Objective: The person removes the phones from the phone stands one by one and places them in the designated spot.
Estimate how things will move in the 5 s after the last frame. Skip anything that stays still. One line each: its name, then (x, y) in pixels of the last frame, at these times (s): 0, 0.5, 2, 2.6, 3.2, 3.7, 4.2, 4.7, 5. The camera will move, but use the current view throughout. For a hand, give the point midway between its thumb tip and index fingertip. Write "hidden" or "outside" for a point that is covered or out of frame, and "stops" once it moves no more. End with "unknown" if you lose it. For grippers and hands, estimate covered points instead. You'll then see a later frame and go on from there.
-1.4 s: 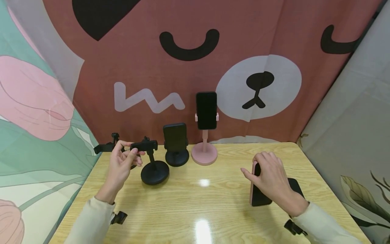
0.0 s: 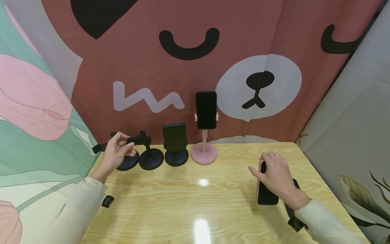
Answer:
phone with pink edges: (267, 185) (272, 186) (276, 195) (277, 197) (276, 197) (275, 197) (279, 197) stops
right hand: (257, 169) (261, 170) (260, 182) (260, 184) (257, 184) (256, 184) (260, 182) stops

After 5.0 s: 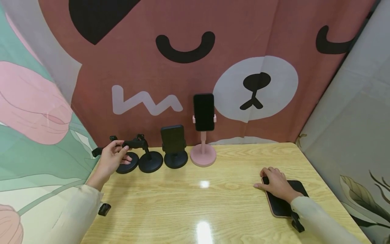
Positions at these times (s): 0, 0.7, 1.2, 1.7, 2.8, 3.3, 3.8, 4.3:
left hand: (128, 144) (129, 151) (132, 157) (140, 158) (159, 153) (163, 147) (164, 144) (165, 144)
right hand: (259, 182) (260, 175) (255, 170) (242, 170) (204, 158) (195, 149) (188, 143) (185, 142)

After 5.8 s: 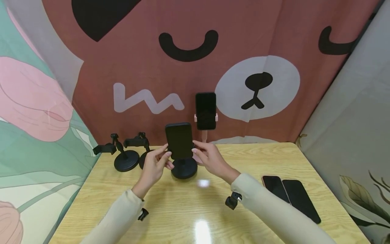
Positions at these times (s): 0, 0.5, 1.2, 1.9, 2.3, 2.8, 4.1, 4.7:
black round-base phone stand: (183, 163) (189, 172) (197, 179) (199, 182) stops
phone with dark blue case: (180, 141) (187, 150) (198, 158) (202, 163) (202, 165) (203, 166) (202, 164) (202, 162)
left hand: (171, 148) (178, 157) (188, 164) (192, 168) stops
right hand: (194, 145) (201, 155) (210, 163) (214, 166) (213, 168) (213, 169) (212, 174) (211, 172)

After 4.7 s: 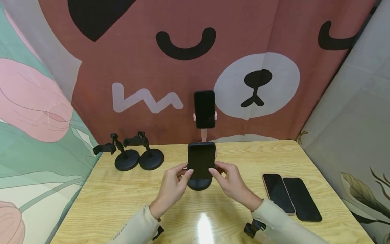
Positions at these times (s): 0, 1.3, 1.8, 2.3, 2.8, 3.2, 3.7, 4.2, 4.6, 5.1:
phone with dark blue case: (201, 161) (201, 157) (201, 159) (201, 159) (201, 159) (193, 159) (190, 157) (199, 158) stops
right hand: (210, 171) (209, 165) (209, 168) (209, 166) (208, 144) (182, 149) stops

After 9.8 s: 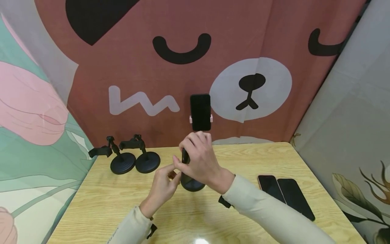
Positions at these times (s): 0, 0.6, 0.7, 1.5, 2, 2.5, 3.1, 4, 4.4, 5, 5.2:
black round-base phone stand: (192, 182) (193, 181) (193, 181) (193, 173) (193, 172) (194, 171) (194, 171) (195, 171) (194, 170) (192, 169) (189, 169)
phone with dark blue case: (192, 157) (196, 157) (197, 157) (211, 160) (225, 163) (235, 165) (243, 171) (244, 176) stops
left hand: (186, 170) (186, 167) (187, 168) (187, 168) (187, 168) (187, 168) (188, 168) (189, 165) (189, 166) (184, 162) (182, 160)
right hand: (179, 153) (186, 147) (188, 146) (204, 146) (218, 150) (227, 152) (234, 158) (235, 161) stops

